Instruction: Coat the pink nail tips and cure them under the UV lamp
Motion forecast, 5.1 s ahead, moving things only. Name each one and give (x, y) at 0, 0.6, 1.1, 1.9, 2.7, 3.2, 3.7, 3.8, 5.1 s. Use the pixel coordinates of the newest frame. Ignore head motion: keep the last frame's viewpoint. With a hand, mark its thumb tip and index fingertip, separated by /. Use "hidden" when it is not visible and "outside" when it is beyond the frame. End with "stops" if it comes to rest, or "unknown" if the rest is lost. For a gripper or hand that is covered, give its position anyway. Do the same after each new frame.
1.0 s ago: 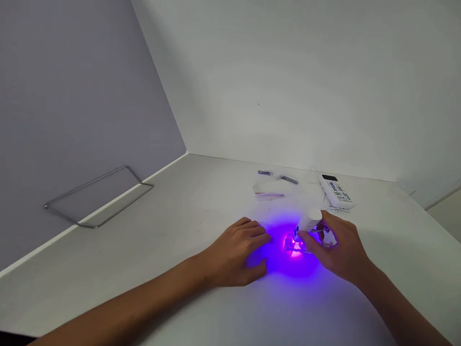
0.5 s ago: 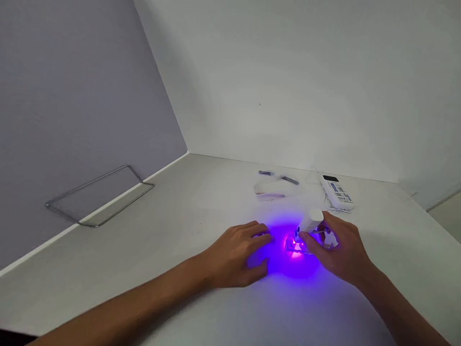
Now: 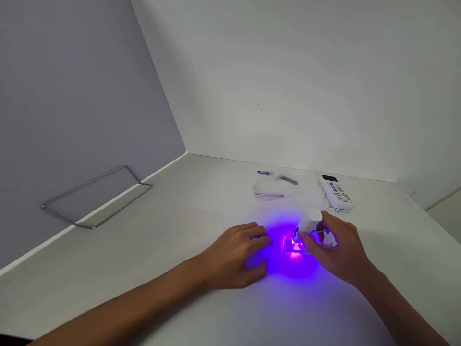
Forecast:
left hand: (263, 259)/(270, 253) (262, 261)/(261, 260) (257, 259)/(260, 259) (260, 261)/(263, 259) (262, 260)/(269, 251) (262, 261)/(270, 255) (266, 263)/(261, 260) (262, 261)/(266, 255) (265, 258)/(265, 259)

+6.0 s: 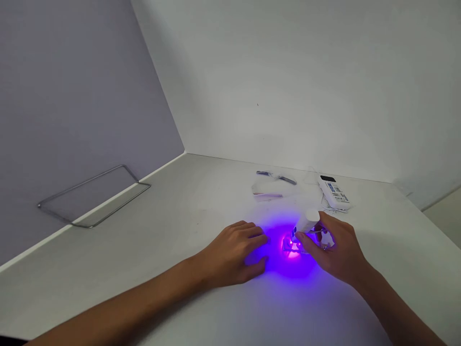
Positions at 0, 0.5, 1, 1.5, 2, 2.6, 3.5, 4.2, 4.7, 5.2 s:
left hand: (265, 254)/(263, 255) (260, 257)/(259, 259) (254, 259)/(257, 260) (255, 260)/(262, 255) (255, 261)/(267, 249) (255, 261)/(260, 258) (253, 262)/(259, 260) (253, 260)/(263, 255) (256, 257)/(264, 252) (258, 256)/(263, 251)

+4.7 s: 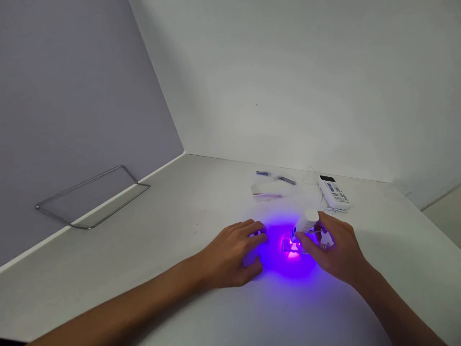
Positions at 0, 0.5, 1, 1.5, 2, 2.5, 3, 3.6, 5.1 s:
left hand: (255, 257)/(263, 252) (257, 256)/(263, 251) (255, 257)/(262, 254) (259, 258)/(259, 259) (254, 257)/(263, 252) (255, 257)/(259, 257) (256, 256)/(261, 255) (259, 254)/(267, 248) (260, 255)/(257, 260)

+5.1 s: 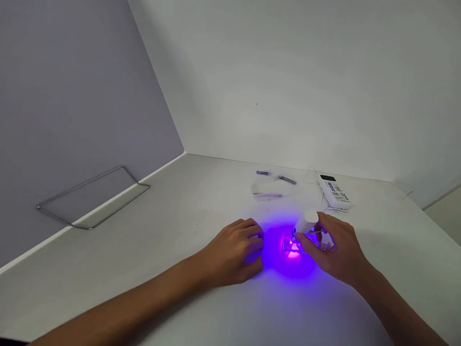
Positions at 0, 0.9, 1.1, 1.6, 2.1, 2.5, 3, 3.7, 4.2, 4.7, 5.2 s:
left hand: (260, 255)/(258, 260) (256, 256)/(258, 259) (257, 255)/(262, 254) (259, 254)/(263, 254) (260, 251)/(264, 248) (259, 253)/(263, 250) (259, 257)/(257, 257) (263, 255)/(261, 254) (260, 257)/(265, 252) (260, 257)/(276, 234) (260, 256)/(264, 252)

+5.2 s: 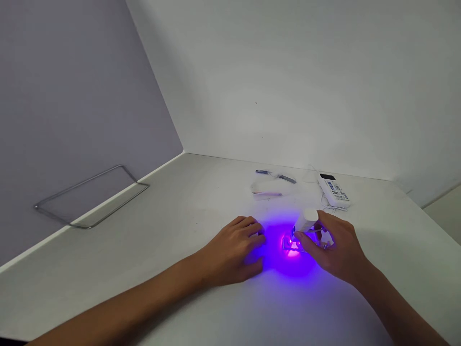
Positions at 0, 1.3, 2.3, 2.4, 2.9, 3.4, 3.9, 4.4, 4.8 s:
left hand: (260, 255)/(264, 251) (260, 250)/(262, 250) (259, 250)/(258, 255) (259, 251)/(256, 256) (261, 248)/(254, 258) (253, 247)/(237, 258) (263, 246)/(240, 263) (262, 252)/(240, 265) (252, 258)/(239, 265)

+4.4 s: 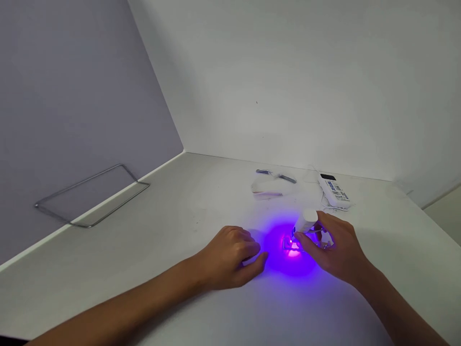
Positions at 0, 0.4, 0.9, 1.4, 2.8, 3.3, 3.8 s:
left hand: (262, 252)/(240, 265) (253, 258)/(240, 265) (255, 256)/(241, 264) (255, 257)/(242, 265) (258, 255)/(245, 270) (253, 261)/(244, 267) (253, 260)/(244, 267)

